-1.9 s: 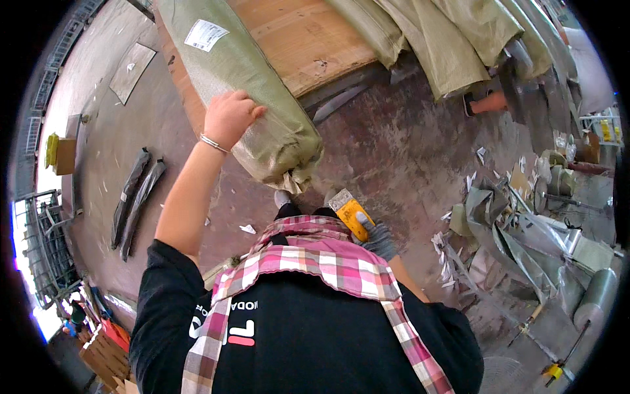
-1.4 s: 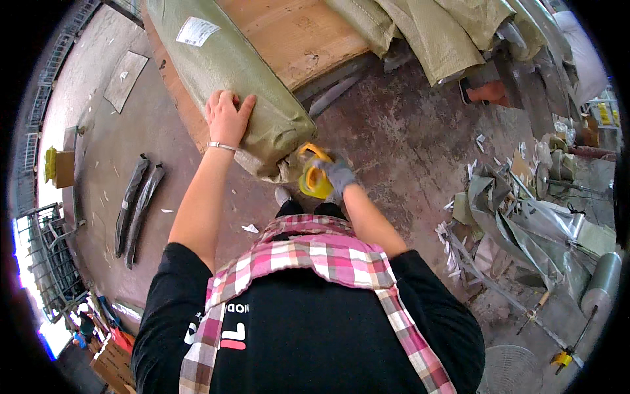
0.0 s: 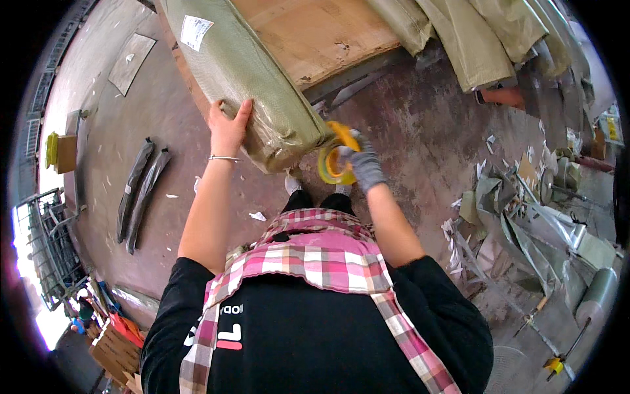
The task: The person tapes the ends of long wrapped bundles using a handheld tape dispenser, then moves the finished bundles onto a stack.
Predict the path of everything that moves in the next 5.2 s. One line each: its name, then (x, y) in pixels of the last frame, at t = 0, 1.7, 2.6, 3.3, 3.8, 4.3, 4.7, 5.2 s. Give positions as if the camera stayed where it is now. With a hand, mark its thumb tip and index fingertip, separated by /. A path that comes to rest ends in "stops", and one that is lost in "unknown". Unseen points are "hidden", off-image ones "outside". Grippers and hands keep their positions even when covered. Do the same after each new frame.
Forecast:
yellow tape dispenser: (338, 156) (346, 145) (371, 193) (368, 192) (420, 115) (407, 171) (405, 239) (383, 252)
long green wrapped bundle with label: (236, 74) (259, 92) (313, 53) (313, 51) (290, 53) (286, 50) stops
left hand: (247, 103)/(222, 104) (268, 164)/(254, 153) (374, 127)/(387, 100) (368, 120)/(385, 102) (325, 146)/(344, 124) (362, 146)/(368, 118) (341, 198)/(359, 170) (364, 199)/(359, 195)
right hand: (334, 147)/(340, 132) (352, 125)/(346, 125) (320, 216)/(336, 182) (340, 200)/(339, 183) (408, 96)/(420, 89) (360, 190)/(358, 169) (362, 249)/(404, 222) (343, 262)/(371, 238)

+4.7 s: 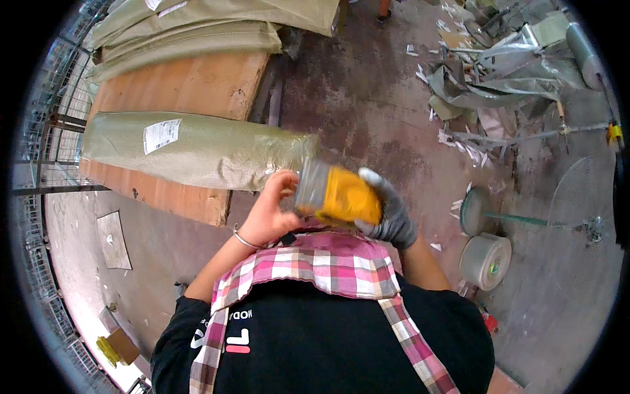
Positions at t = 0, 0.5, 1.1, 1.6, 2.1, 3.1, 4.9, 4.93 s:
yellow tape dispenser: (340, 195) (350, 219) (316, 184) (366, 155) (221, 83) stops
long green wrapped bundle with label: (197, 150) (197, 150) (193, 143) (189, 154) (176, 156) (148, 112) hidden hidden
long green wrapped bundle with label: outside outside outside outside outside outside (189, 146) (188, 146)
left hand: (304, 209)/(297, 178) (319, 194)/(317, 194) (256, 124)/(243, 114) (319, 154)/(318, 128) (285, 156)/(281, 139) (131, 125)/(145, 106) (267, 193)/(238, 200) (267, 191)/(241, 198)
right hand: (355, 230)/(365, 179) (359, 252)/(363, 215) (308, 179)/(311, 166) (365, 161)/(371, 140) (236, 108)/(227, 94) (321, 132)/(319, 139) (305, 178)/(281, 181) (293, 164)/(270, 160)

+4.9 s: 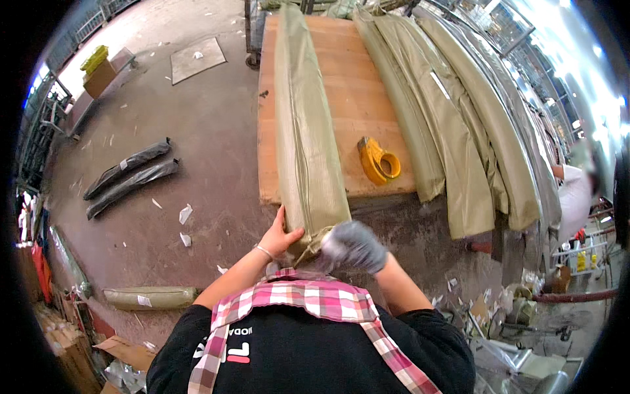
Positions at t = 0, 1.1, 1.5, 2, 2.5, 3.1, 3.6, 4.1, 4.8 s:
long green wrapped bundle with label: (307, 133) (307, 170) (320, 164) (324, 151) (315, 146) (308, 135) (311, 147) (306, 142) (305, 134)
left hand: (301, 230)/(283, 205) (294, 177)/(281, 168) (328, 192)/(319, 182) (330, 225)/(343, 197) (324, 216)/(334, 201) (320, 202)/(339, 191) (312, 234)/(331, 217) (316, 223)/(330, 210) (319, 246)/(329, 229)
right hand: (334, 247)/(330, 226) (369, 287)/(372, 277) (371, 245)/(368, 236) (344, 239)/(346, 233) (327, 233)/(326, 227) (319, 222)/(313, 217) (328, 235)/(324, 223) (315, 239)/(321, 224) (365, 174)/(377, 169)

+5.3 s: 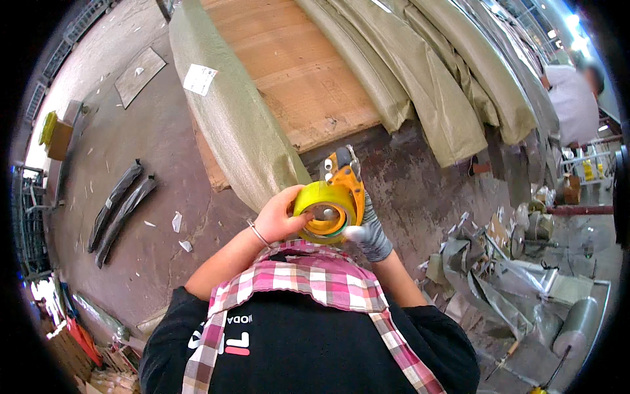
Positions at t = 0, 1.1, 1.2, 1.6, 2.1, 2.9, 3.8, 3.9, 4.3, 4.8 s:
yellow tape dispenser: (332, 202) (300, 215) (302, 218) (320, 230) (361, 232) (342, 260) (353, 203) (360, 198) (347, 218) (332, 180)
long green wrapped bundle with label: (228, 113) (232, 120) (233, 118) (231, 109) (248, 132) (255, 134) (244, 135) (243, 135) (243, 135) (238, 139)
left hand: (312, 216)/(311, 192) (260, 152)/(237, 134) (264, 154)/(241, 137) (292, 179)/(268, 158) (330, 213)/(329, 211) (277, 185)/(262, 189) (258, 204)/(255, 201) (253, 203)/(237, 194) (308, 212)/(314, 217) (248, 218)/(239, 223)
right hand: (352, 223)/(350, 184) (294, 212)/(302, 198) (294, 211)/(303, 199) (325, 215)/(325, 209) (365, 248)/(367, 237) (342, 278)/(347, 259) (357, 219)/(369, 194) (366, 219)/(384, 192) (360, 230)/(365, 203) (344, 170)/(344, 167)

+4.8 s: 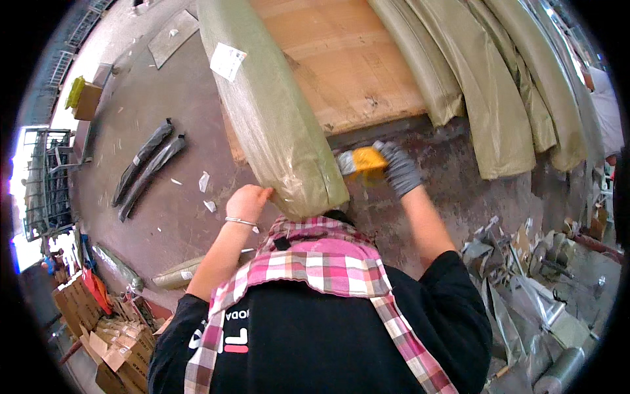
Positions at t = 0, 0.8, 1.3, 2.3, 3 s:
yellow tape dispenser: (364, 163) (314, 213) (408, 162) (383, 139) (372, 75)
long green wrapped bundle with label: (268, 108) (302, 75) (280, 78) (275, 73) (268, 56)
left hand: (270, 192)/(261, 196) (334, 160)/(366, 131) (295, 173)/(326, 148) (288, 178)/(312, 159) (245, 63)/(267, 64)
right hand: (379, 153)/(379, 150) (305, 223)/(312, 212) (444, 171)/(425, 150) (354, 125)/(365, 117) (371, 188)/(378, 187)

